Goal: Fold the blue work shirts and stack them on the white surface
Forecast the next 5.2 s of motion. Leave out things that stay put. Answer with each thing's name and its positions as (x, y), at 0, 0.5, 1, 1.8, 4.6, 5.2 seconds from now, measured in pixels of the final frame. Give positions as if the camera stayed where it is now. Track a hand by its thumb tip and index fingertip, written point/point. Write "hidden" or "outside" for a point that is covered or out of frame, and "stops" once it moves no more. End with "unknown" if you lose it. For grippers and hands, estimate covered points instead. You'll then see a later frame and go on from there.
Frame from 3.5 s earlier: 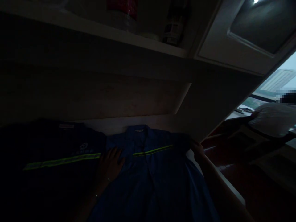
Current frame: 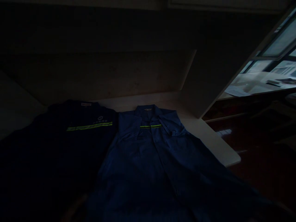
lighter blue work shirt: hidden (151, 141) (143, 119) (155, 117) (174, 114) (174, 114)
navy shirt with narrow stripes: (67, 157) (67, 157) (67, 157) (67, 157) (128, 151) (123, 155)

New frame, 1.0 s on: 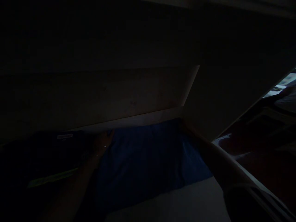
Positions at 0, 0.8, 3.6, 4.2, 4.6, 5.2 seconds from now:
lighter blue work shirt: (148, 162) (161, 148) (186, 146) stops
navy shirt with narrow stripes: (51, 185) (51, 185) (139, 190) (130, 197) (127, 200) (130, 191)
left hand: (114, 131)/(109, 132) (147, 136)/(143, 130) outside (55, 182)/(62, 173) (12, 203)/(15, 200) (73, 169)/(75, 160)

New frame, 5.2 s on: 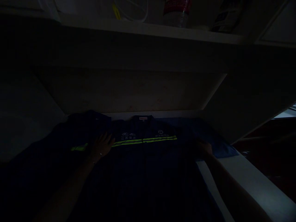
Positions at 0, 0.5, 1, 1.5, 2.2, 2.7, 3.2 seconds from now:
navy shirt with narrow stripes: (146, 173) (145, 167) (144, 168) (142, 172) (144, 169) (148, 169) (151, 169)
left hand: (113, 140)/(112, 135) (123, 135)/(121, 129) (99, 140)/(92, 137) unknown
right hand: (196, 140)/(196, 139) (170, 134)/(169, 130) (170, 136)/(168, 132) (170, 134)/(169, 130) (170, 134)/(169, 129) (177, 128)/(178, 126) unknown

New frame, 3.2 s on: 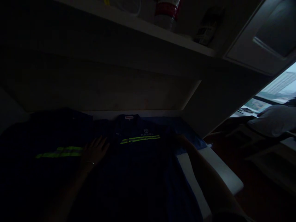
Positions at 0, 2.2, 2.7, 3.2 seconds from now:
navy shirt with narrow stripes: (136, 170) hidden hidden (149, 181)

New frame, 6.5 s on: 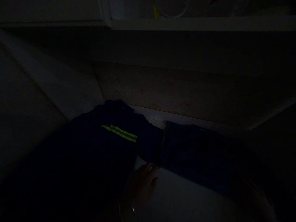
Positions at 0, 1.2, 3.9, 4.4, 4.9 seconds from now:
navy shirt with wide stripes: (95, 160) (76, 169) (143, 158) (144, 158) (151, 152)
left hand: (155, 178)/(159, 167) (74, 184)/(82, 182) (125, 117)/(124, 114) unknown
right hand: (236, 187)/(232, 176) (142, 147)/(141, 146) unknown

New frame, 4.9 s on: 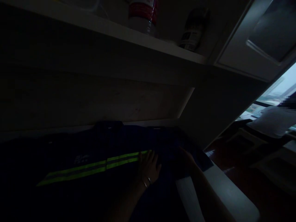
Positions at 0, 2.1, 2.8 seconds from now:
navy shirt with wide stripes: (111, 188) (95, 197) (111, 184)
left hand: (161, 165)/(158, 155) outside (85, 160)/(83, 152)
right hand: (179, 152)/(178, 147) (145, 150)/(139, 144) (143, 149)/(138, 144)

